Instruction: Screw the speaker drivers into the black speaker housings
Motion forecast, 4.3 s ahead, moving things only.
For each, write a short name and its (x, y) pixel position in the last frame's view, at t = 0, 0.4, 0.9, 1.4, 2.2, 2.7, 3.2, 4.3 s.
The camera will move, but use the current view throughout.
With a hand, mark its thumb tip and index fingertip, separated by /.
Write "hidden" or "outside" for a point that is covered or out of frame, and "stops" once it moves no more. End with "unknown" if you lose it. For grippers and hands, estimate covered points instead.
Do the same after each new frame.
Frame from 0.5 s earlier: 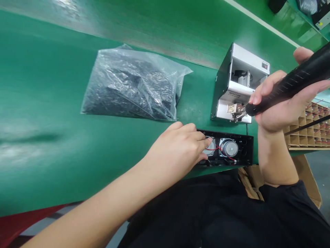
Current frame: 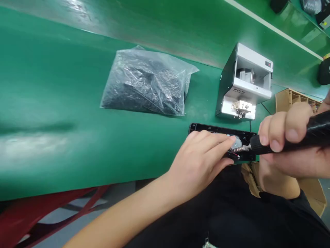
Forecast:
black electric screwdriver: (302, 134) (290, 175) (289, 169) (277, 175) (256, 159) (258, 182) (274, 166) (284, 109)
black speaker housing with two drivers: (223, 142) (222, 144) (222, 145) (222, 145) (224, 144) (223, 146) (219, 144) (230, 144)
left hand: (230, 154)/(230, 144) (226, 163)/(224, 167) (224, 161)/(223, 164) (216, 152)/(218, 140) (209, 143)/(208, 147) (210, 145)/(209, 148) (210, 149)/(213, 143) (217, 160)/(216, 145)

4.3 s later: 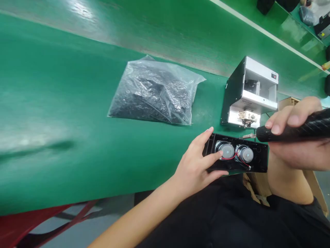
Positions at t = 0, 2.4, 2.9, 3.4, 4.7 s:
black electric screwdriver: (299, 129) hidden (296, 105) hidden (238, 175)
left hand: (222, 169)/(222, 154) (220, 166)/(225, 162) (221, 165)/(224, 161) (218, 165)/(227, 162) (222, 170)/(228, 165)

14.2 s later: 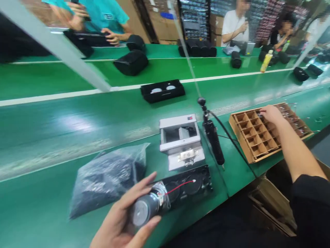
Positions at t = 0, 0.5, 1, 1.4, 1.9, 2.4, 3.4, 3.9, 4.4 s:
round speaker driver with red wire: hidden (172, 190) (174, 193) (153, 206) (163, 200) (170, 196) stops
round speaker driver with red wire: hidden hidden (264, 181) (184, 210) (211, 173) (192, 188) (194, 185) stops

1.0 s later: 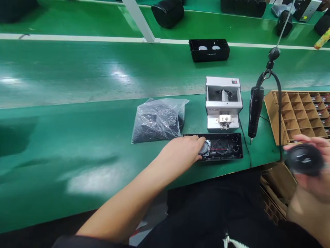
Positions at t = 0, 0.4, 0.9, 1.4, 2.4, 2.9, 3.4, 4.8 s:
round speaker driver with red wire: (204, 147) (197, 148) (200, 148) (202, 148) (203, 147) (203, 147) (203, 146) (205, 148)
round speaker driver with red wire: (304, 159) (221, 160) (249, 138) (222, 147) (221, 146) (221, 146) (221, 146) (219, 144)
left hand: (195, 154)/(199, 145) (226, 168)/(227, 144) (209, 150)/(211, 154) (201, 146)/(204, 149) (202, 151)/(203, 146) (202, 150)/(202, 146) (202, 149)/(203, 147) (201, 152)/(206, 149)
right hand: (300, 158)/(303, 141) (221, 171)/(221, 153) (250, 145)/(246, 127) (227, 153)/(218, 146) (225, 151)/(218, 144) (225, 153)/(218, 144) (225, 151)/(218, 144) (226, 150)/(218, 140)

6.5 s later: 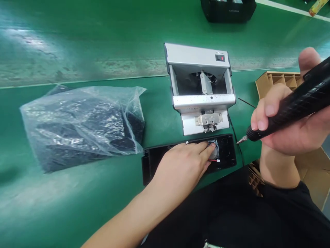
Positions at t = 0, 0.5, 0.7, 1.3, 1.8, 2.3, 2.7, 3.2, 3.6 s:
black electric screwdriver: (294, 105) (280, 105) (271, 105) (220, 105) (284, 147) (271, 139) (255, 141) (253, 136) (255, 142)
left hand: (206, 157)/(213, 147) (204, 162)/(211, 151) (206, 161)/(212, 152) (206, 160)/(213, 155) (208, 161)/(214, 147) (207, 159)/(213, 150) stops

